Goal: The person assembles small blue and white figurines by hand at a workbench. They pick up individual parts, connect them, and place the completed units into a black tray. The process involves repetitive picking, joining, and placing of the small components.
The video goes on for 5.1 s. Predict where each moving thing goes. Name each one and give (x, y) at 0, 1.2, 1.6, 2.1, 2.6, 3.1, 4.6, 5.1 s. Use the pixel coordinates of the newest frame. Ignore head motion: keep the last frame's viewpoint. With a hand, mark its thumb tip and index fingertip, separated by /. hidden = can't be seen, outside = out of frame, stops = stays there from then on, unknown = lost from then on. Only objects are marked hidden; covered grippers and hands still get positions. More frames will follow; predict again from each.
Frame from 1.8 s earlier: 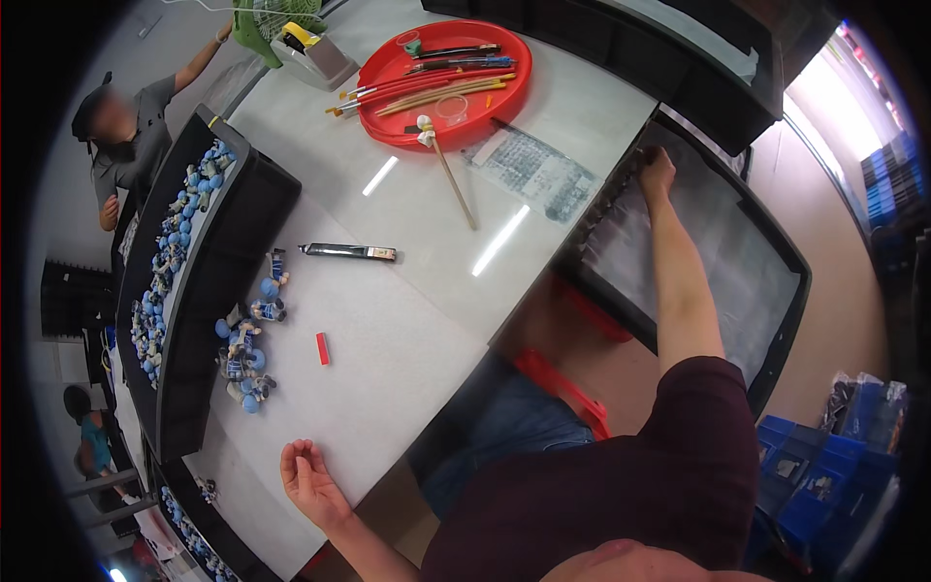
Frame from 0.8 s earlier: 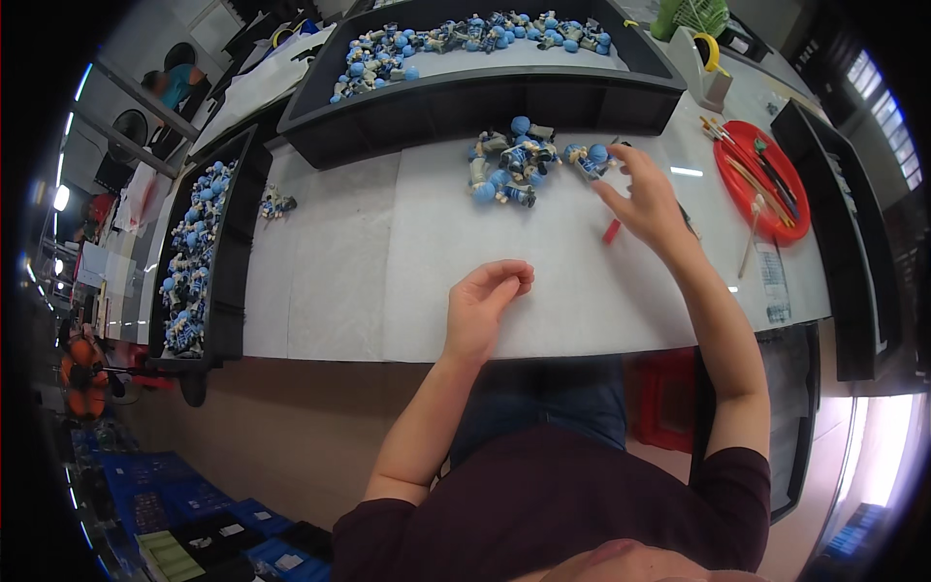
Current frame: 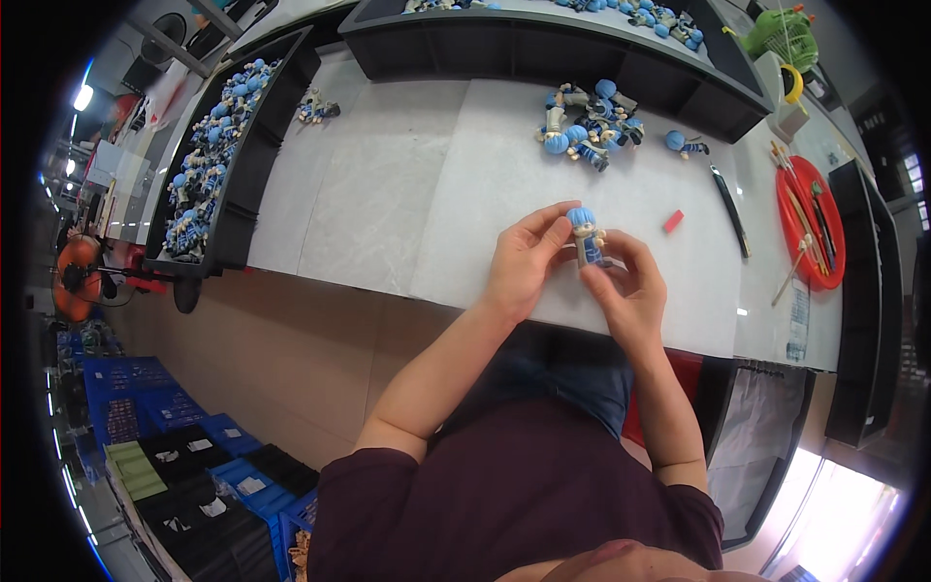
blue-haired figurine: (586, 236) (585, 238) (584, 239) (589, 240) (591, 243) (589, 239) (806, 408) hidden
left hand: (564, 218)/(579, 204) (563, 215)/(580, 207) (564, 221)/(579, 204) (569, 224)/(581, 207) (570, 219)/(586, 215) (570, 217)/(581, 208) (529, 226)/(541, 207) (529, 225)/(536, 210)
right hand: (592, 263)/(606, 233) (605, 265)/(606, 237) (584, 277)/(600, 236) (590, 274)/(602, 236) (607, 267)/(613, 227) (602, 269)/(622, 226) (802, 419)/(806, 421) (792, 370)/(792, 373)

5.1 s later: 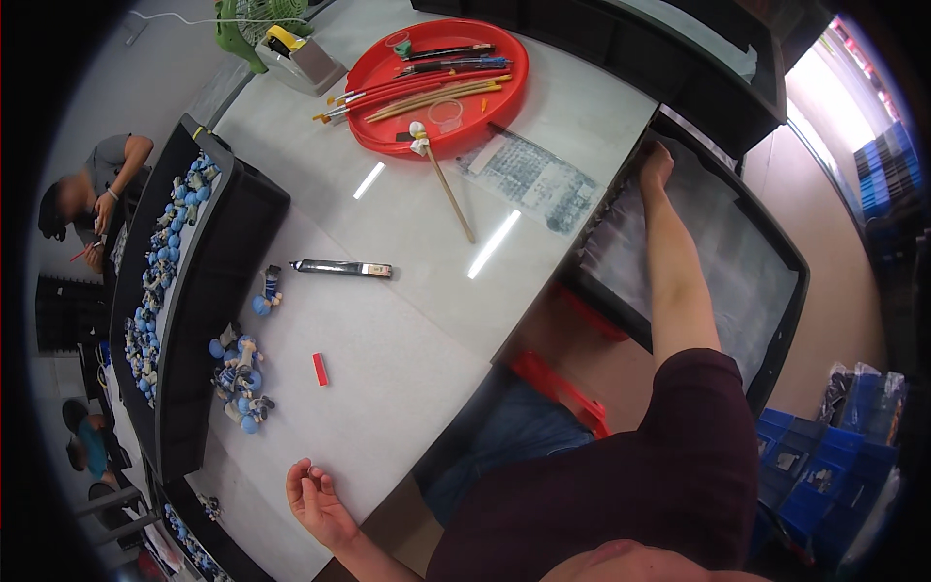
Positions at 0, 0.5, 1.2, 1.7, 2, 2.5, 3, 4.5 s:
blue-haired figurine: (250, 410) (250, 410) (250, 410) (311, 458) (317, 459) (323, 458) (322, 460) (320, 466)
left hand: (301, 480)/(295, 465) (313, 468)/(306, 455) (317, 464)/(310, 450) (292, 471)/(290, 446) (294, 472)/(291, 447) (301, 473)/(295, 448) (299, 470)/(296, 447) (305, 474)/(286, 449)
right hand: (639, 142)/(644, 142) (660, 141)/(665, 130) (272, 413)/(251, 415) (324, 462)/(320, 450) (335, 461)/(328, 451) (341, 455)/(328, 448) unknown

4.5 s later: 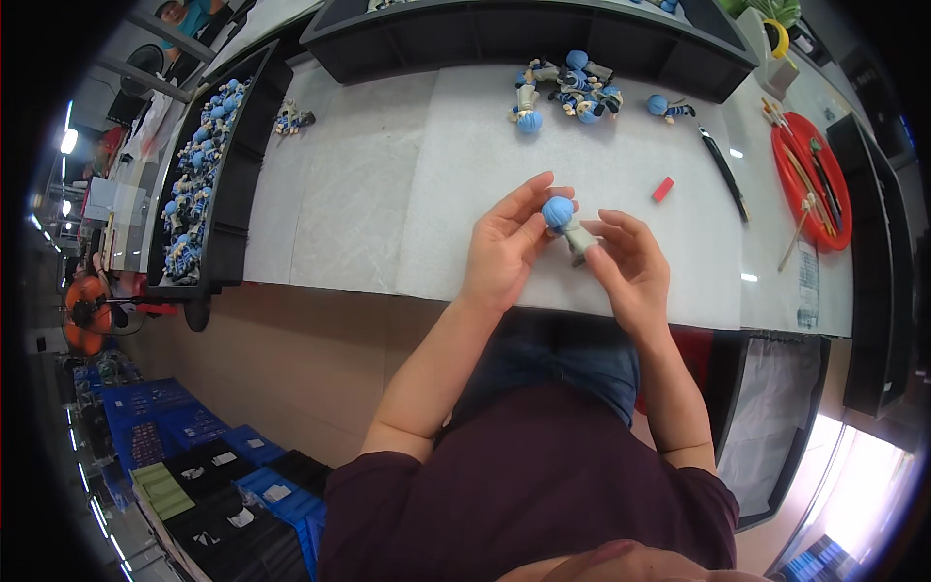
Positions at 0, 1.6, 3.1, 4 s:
left hand: (544, 213)/(553, 178) (508, 209)/(516, 195) (512, 212)/(522, 197) (519, 218)/(530, 200)
right hand: (585, 257)/(601, 216) (808, 348)/(809, 352) (759, 346)/(766, 328) (790, 330)/(795, 329)

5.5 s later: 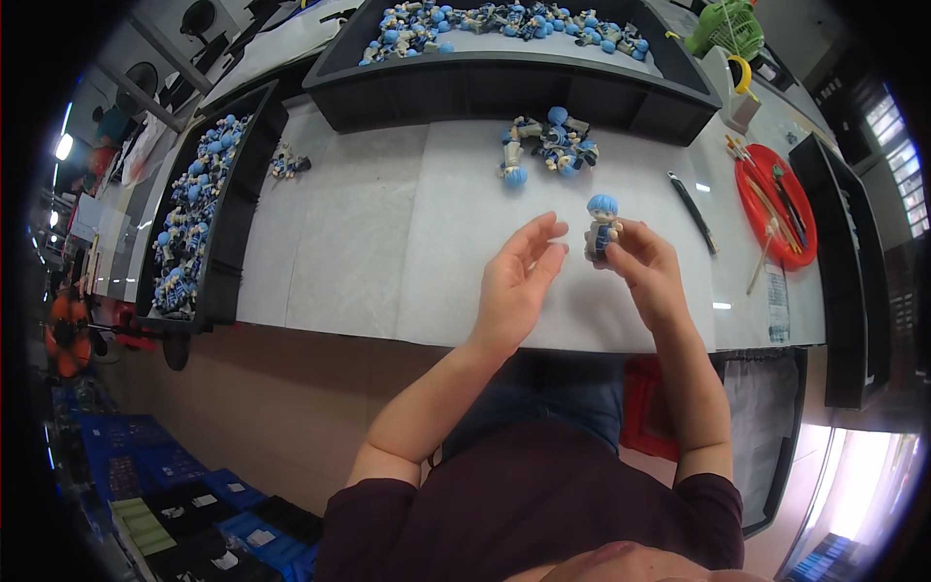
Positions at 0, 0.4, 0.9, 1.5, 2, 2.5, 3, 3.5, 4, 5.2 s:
blue-haired figurine: (601, 228) (567, 258) (562, 259) (560, 258) (405, 188) (192, 238) hidden hidden hidden hidden
blue-haired figurine: (514, 166) (514, 166) (514, 166) (514, 166) (514, 166) (514, 166) (514, 166) (533, 181) (566, 250) (561, 255)
left hand: (554, 244)/(552, 215) (552, 239)/(561, 225) (546, 241)/(555, 227) (542, 238)/(550, 224) (373, 171)/(398, 163) (198, 233)/(190, 225) (345, 166)/(335, 150) (539, 187)/(541, 171) (551, 235)/(561, 216) (544, 238)/(556, 223)
right hand: (609, 244)/(602, 219) (575, 279)/(573, 253) (580, 280)/(570, 259) (580, 280)/(572, 259) (588, 274)/(582, 255) (587, 274)/(580, 256) (581, 279)/(575, 258) (577, 279)/(581, 249) (575, 280)/(575, 249) (568, 289)/(577, 251)

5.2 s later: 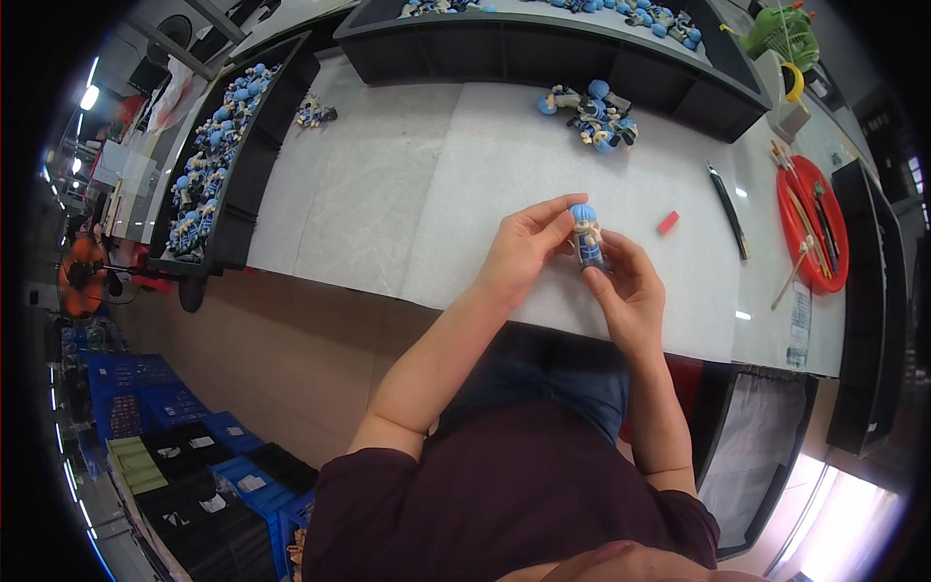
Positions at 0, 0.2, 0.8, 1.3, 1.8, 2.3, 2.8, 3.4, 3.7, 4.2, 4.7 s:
blue-haired figurine: (586, 234) (586, 234) (586, 233) (597, 232) (599, 237) (777, 400) (791, 384) hidden hidden hidden hidden
left hand: (570, 214)/(586, 200) (567, 210)/(585, 199) (575, 217)/(582, 200) (573, 227)/(584, 199) (572, 231)/(581, 210) (537, 220)/(544, 205) (519, 211)/(525, 197) (515, 213)/(521, 199) (516, 214)/(520, 199) (517, 216)/(525, 203) (541, 220)/(549, 211)
right hand: (589, 270)/(604, 232) (596, 266)/(605, 234) (598, 269)/(619, 233) (600, 266)/(619, 230) (602, 263)/(615, 241) (772, 412)/(779, 411) (798, 392)/(794, 391) (807, 382)/(810, 382) (805, 380)/(807, 379) (802, 375)/(800, 376) (787, 417)/(794, 410)

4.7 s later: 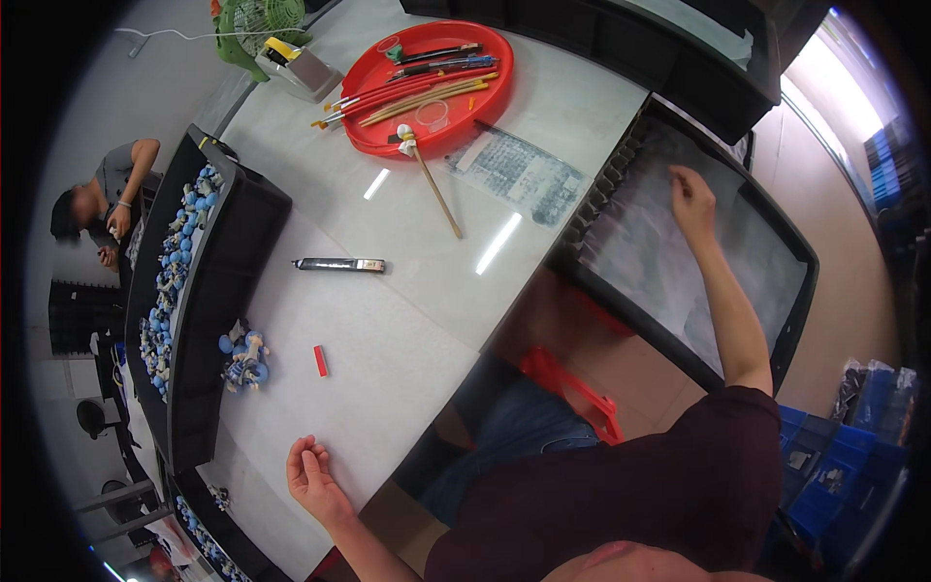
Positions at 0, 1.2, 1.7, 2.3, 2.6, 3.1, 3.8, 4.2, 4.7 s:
black utility knife: (339, 265) (339, 265) (324, 275) (311, 286) (268, 325) (138, 416) hidden hidden hidden
bunch of blue-haired figurines: hidden hidden hidden hidden hidden hidden (143, 368) (155, 352) (159, 353)
left hand: (303, 453)/(300, 442) (354, 467)/(326, 449) (349, 466)/(325, 447) (349, 468)/(324, 449) (353, 473)/(324, 454) (365, 470)/(337, 447) (166, 387)/(152, 385) (180, 359)/(156, 362) (187, 353)/(155, 358)
right hand: (675, 181)/(671, 168) (333, 355)/(316, 357) (362, 259)/(341, 265) (340, 273)/(334, 268) (288, 297)/(267, 299) (90, 327)/(58, 310) (160, 331)/(135, 335) (171, 340)/(145, 339) (172, 347)/(156, 338)

